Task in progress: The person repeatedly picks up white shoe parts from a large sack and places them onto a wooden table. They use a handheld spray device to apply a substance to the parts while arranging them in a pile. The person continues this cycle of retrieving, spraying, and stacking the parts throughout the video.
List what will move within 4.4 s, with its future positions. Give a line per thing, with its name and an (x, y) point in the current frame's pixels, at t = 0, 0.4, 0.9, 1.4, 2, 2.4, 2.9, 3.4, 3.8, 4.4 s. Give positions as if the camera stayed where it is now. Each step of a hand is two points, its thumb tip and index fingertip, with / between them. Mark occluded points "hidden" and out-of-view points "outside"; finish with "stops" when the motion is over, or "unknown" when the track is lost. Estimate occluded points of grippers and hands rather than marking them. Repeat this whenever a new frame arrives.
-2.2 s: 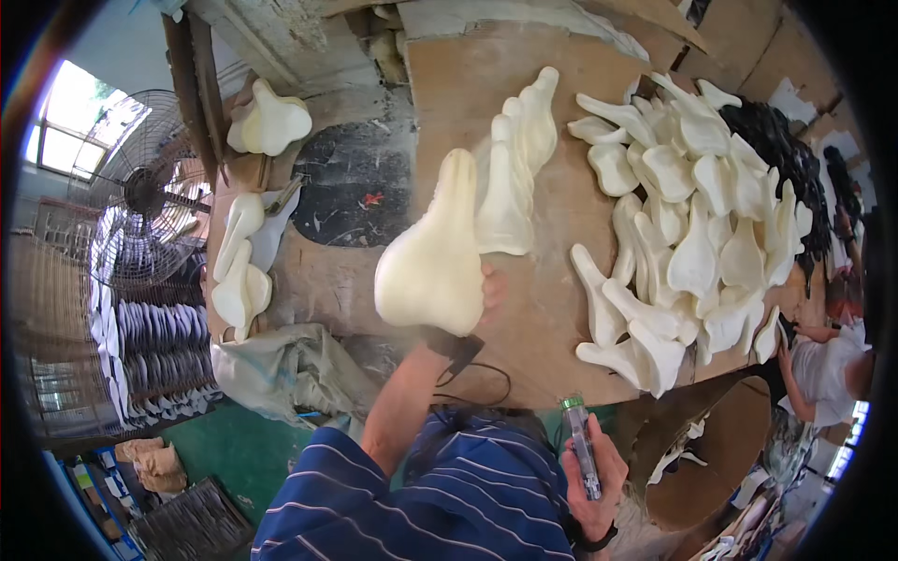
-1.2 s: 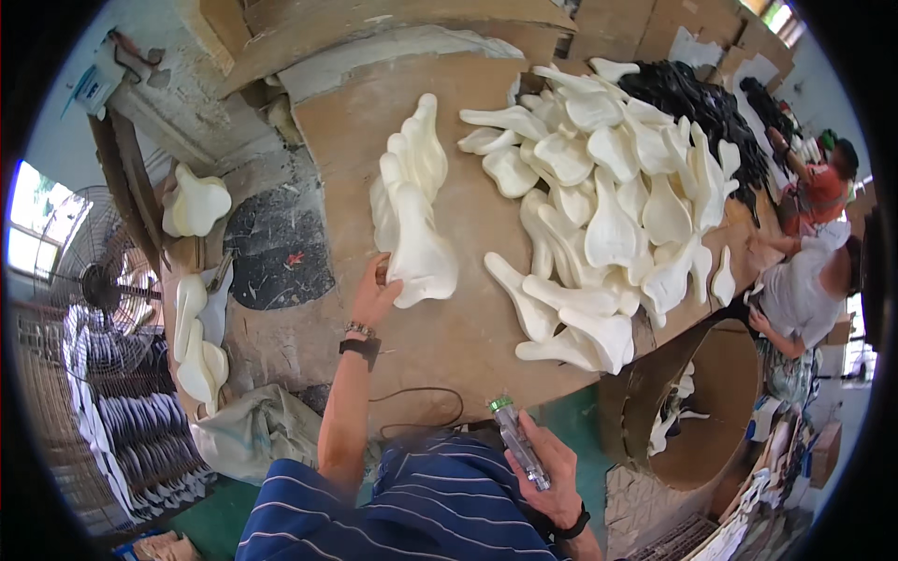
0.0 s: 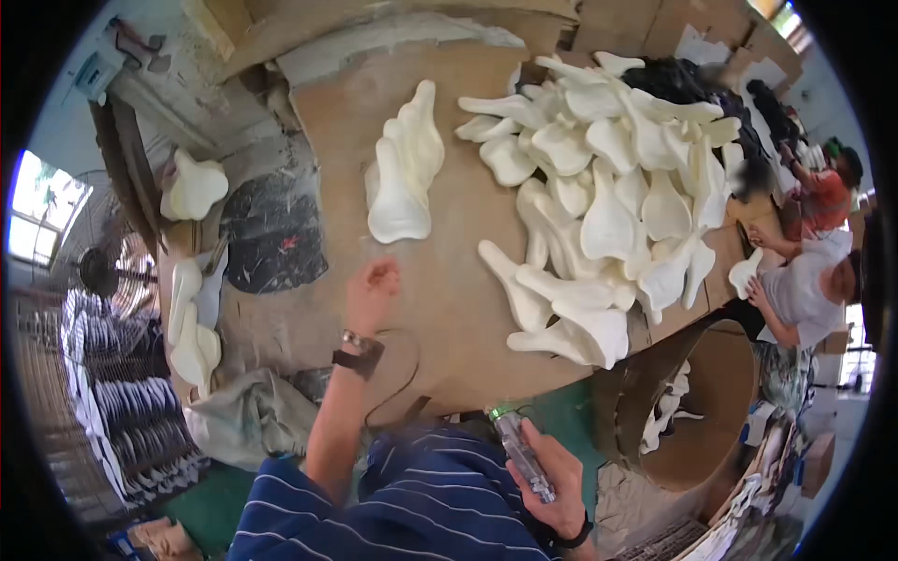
metal spray gun: (522, 453) (531, 435) (497, 431) (510, 439) (492, 441) (467, 423) (496, 424) (503, 408) (499, 401) (515, 397)
white foam saddle pad: hidden hidden (365, 182) (388, 188) (394, 195) (322, 237) (412, 185) (335, 249) (412, 178) (337, 238)
white foam saddle pad: hidden hidden hidden hidden hidden (373, 156) (373, 156) (301, 208) (400, 126) (307, 190)
white foam saddle pad: hidden hidden hidden hidden hidden hidden hidden (323, 121) (323, 121) (288, 168)
left hand: (399, 278)/(400, 266) (373, 228)/(365, 209) (525, 187)/(526, 135) (368, 206)/(365, 189) (376, 209)/(374, 197) (303, 258)/(299, 243) (385, 197)/(384, 182) (317, 259)/(313, 250) (389, 187)/(384, 161) (315, 257)/(305, 235)
right hand: (510, 465)/(523, 423) (514, 442)/(538, 398) (495, 444)/(500, 396) (493, 447)/(519, 400) (479, 460)/(501, 408) (459, 441)/(475, 386) (478, 427)/(507, 378) (481, 417)/(520, 371) (480, 416)/(513, 365) (492, 409)/(525, 358)

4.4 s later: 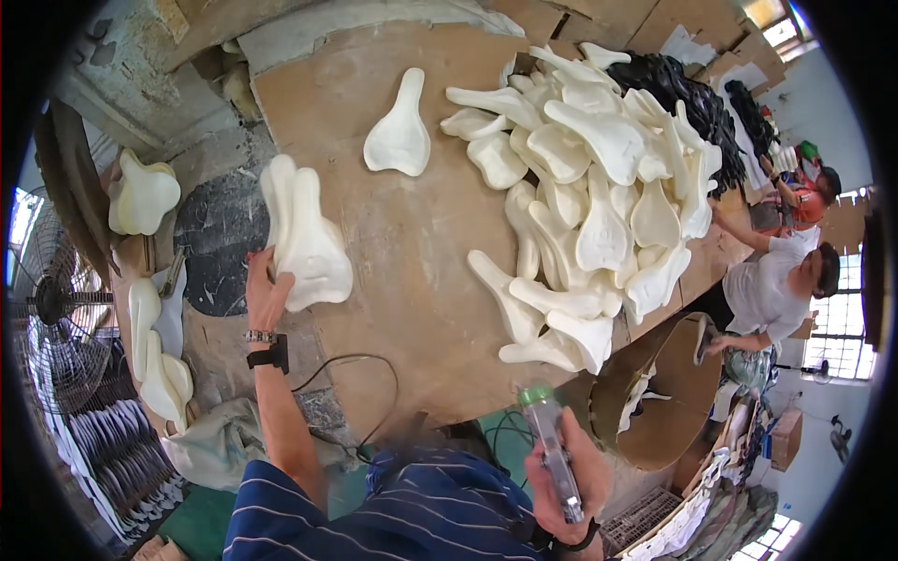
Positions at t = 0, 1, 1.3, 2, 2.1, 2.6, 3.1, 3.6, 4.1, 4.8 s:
metal spray gun: (551, 449) (564, 474) (595, 488) (609, 490) (609, 486) (577, 481) (485, 404) (481, 369) (361, 368) (297, 298)
white foam saddle pad: (314, 252) (421, 191) (564, 233) hidden hidden hidden hidden hidden hidden hidden
white foam saddle pad: (285, 210) (449, 134) hidden hidden hidden hidden hidden hidden hidden hidden
white foam saddle pad: (271, 203) (503, 124) hidden hidden hidden hidden hidden hidden hidden hidden
white foam saddle pad: (397, 135) (380, 124) hidden hidden hidden hidden hidden hidden hidden hidden
left hand: (289, 275)/(275, 248) (394, 204)/(392, 168) (518, 225)/(511, 186) (603, 336)/(595, 318) (542, 379)/(533, 358) (386, 455)/(374, 439) (374, 484)/(376, 479) (380, 507)/(379, 502) (373, 520)/(372, 515) (322, 497)/(323, 492)
right hand: (527, 459)/(561, 412) (534, 482)/(572, 443) (563, 495)/(602, 459) (581, 492)/(615, 466) (582, 489)/(613, 461) (562, 482)/(577, 458) (483, 404)/(479, 386) (486, 374)/(490, 368) (377, 373)/(374, 353) (314, 315)/(307, 284)

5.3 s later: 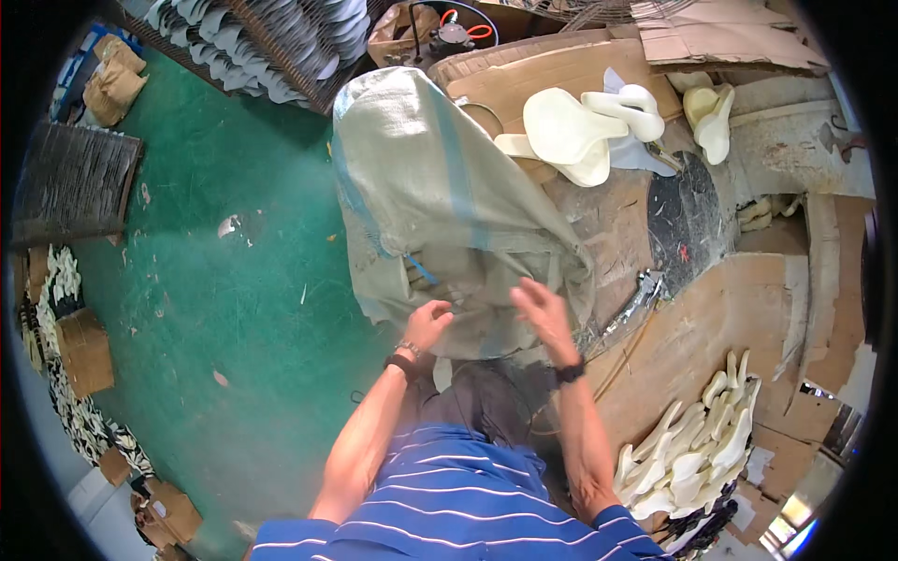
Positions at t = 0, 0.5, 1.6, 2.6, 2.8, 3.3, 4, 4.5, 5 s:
woven sack with blue stripes: (446, 217) (448, 216) (377, 224) (355, 254) (356, 256) (377, 233) (416, 213) stops
stack of white foam saddle pads: hidden hidden hidden hidden hidden hidden (458, 374) (610, 445) (644, 408)
left hand: (450, 315)/(447, 304) (384, 212)/(382, 207) unknown
right hand: (522, 290)/(526, 279) (493, 134)/(486, 110) (454, 251)/(460, 253) (463, 283)/(468, 281) (460, 284)/(464, 282) (445, 264)/(444, 262) (502, 387)/(528, 356) (639, 474)/(660, 446) (639, 434)/(657, 428)

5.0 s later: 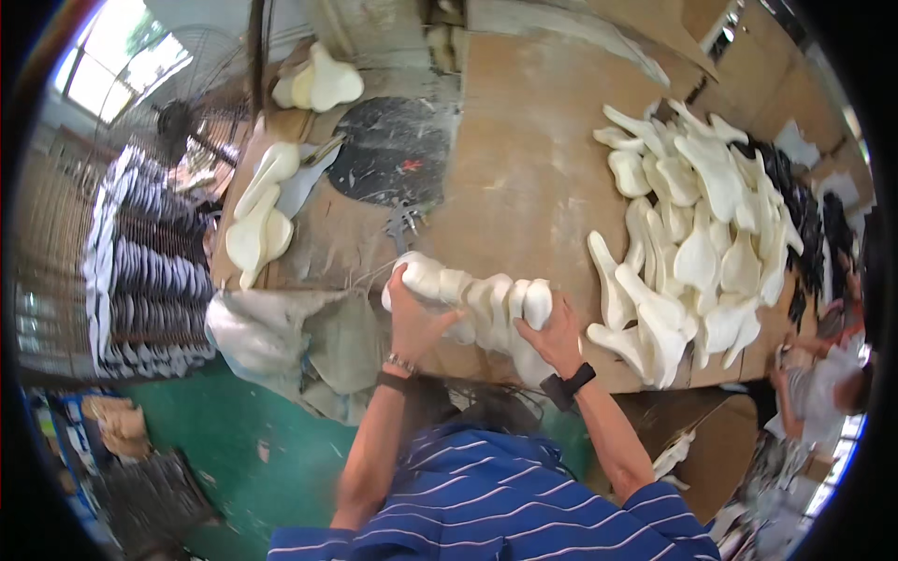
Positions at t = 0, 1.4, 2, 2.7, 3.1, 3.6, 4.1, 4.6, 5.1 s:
stack of white foam saddle pads: (474, 306) (493, 303) (487, 301) (479, 301) (470, 302) (525, 251) (529, 184) (524, 175) (524, 200)
left hand: (459, 312)/(402, 264) (497, 303)/(457, 266) (497, 302)/(457, 265) (485, 320)/(445, 263) (456, 314)/(385, 270) (552, 279)/(529, 202) (534, 193)/(511, 149) (489, 321)/(486, 311) (425, 292)/(412, 274)
right hand: (521, 324)/(541, 295) (551, 355)/(580, 336) (517, 321)/(542, 291) (500, 331)/(509, 291) (497, 339)/(496, 307) (532, 324)/(556, 297) (521, 219)/(545, 207) (514, 224)/(545, 211) (535, 302)/(570, 280)

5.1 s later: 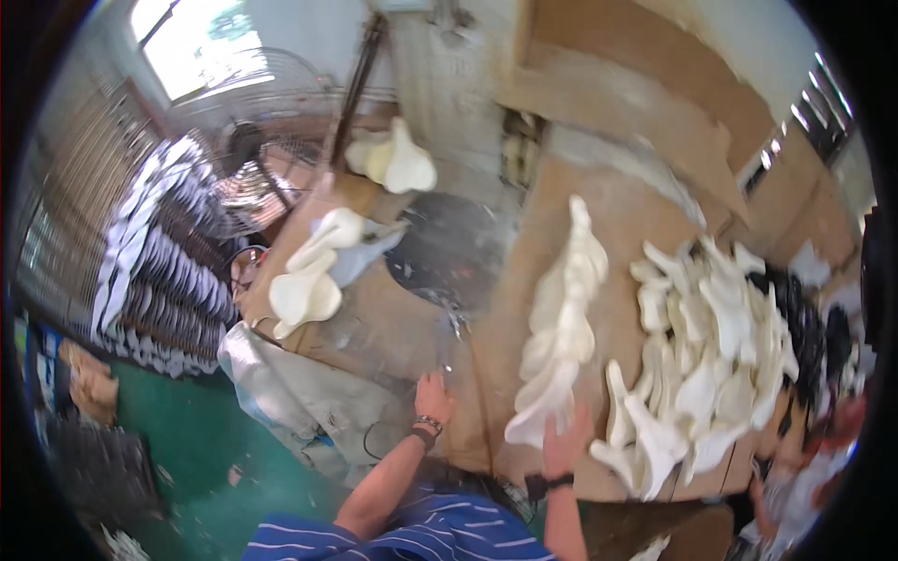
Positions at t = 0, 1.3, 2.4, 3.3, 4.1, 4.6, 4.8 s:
metal spray gun: (449, 341) (559, 420) outside outside outside outside outside
white foam saddle pad: (544, 411) (544, 411) (544, 411) (546, 410) (480, 431) (550, 427) (571, 450)
white foam saddle pad: hidden hidden hidden hidden (591, 486) (591, 486) (625, 481)
left hand: (451, 389)/(441, 371) (546, 514)/(556, 494) (521, 529)/(525, 515) (508, 410)/(507, 395) (446, 438)/(443, 421) (517, 426)/(521, 407) (534, 451)/(537, 430)
right hand: (550, 418)/(584, 403) (529, 481)/(560, 449) outside outside outside outside outside

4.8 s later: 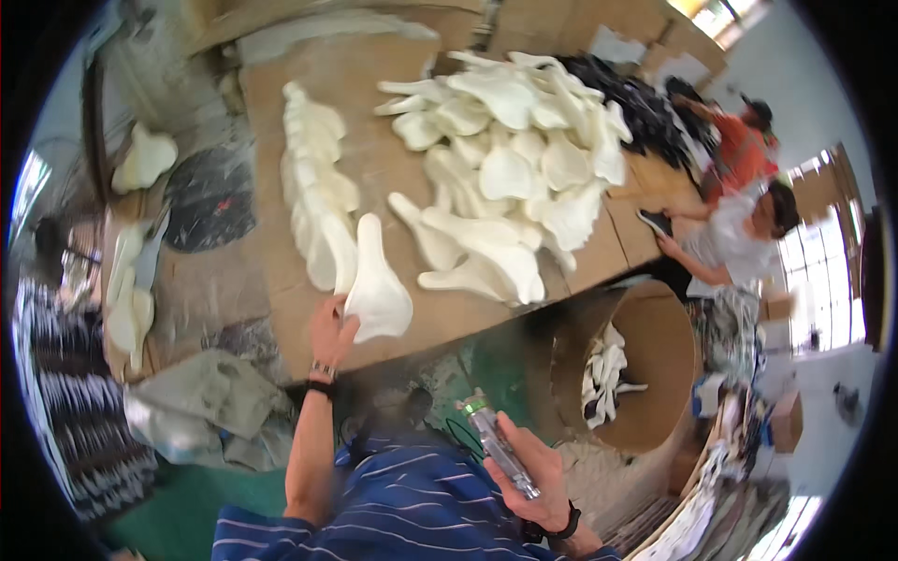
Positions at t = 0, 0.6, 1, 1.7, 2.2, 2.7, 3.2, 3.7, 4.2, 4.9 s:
metal spray gun: (498, 445) (483, 450) (471, 430) (451, 403) (432, 402) (474, 398) (532, 375) (490, 372) (473, 331) (441, 317)
white foam saddle pad: hidden (325, 246) (333, 247) (282, 285) (325, 232) (336, 244) (575, 107) hidden hidden hidden
left hand: (357, 316)/(348, 296) (360, 263)/(354, 237) (319, 275)/(309, 256) (274, 317)/(264, 299) (309, 259)/(304, 240) (316, 275)/(305, 256) (541, 170)/(535, 146) (315, 299)/(310, 288) (306, 237)/(298, 224) (301, 241)/(293, 224)
right hand: (489, 461)/(502, 416) (472, 466)/(482, 422) (463, 448)/(468, 400) (443, 425)/(449, 366) (420, 421)/(436, 368) (462, 414)/(472, 364) (520, 397)/(540, 347) (493, 394)/(483, 344) (460, 351)/(464, 295) (429, 337)/(435, 279)

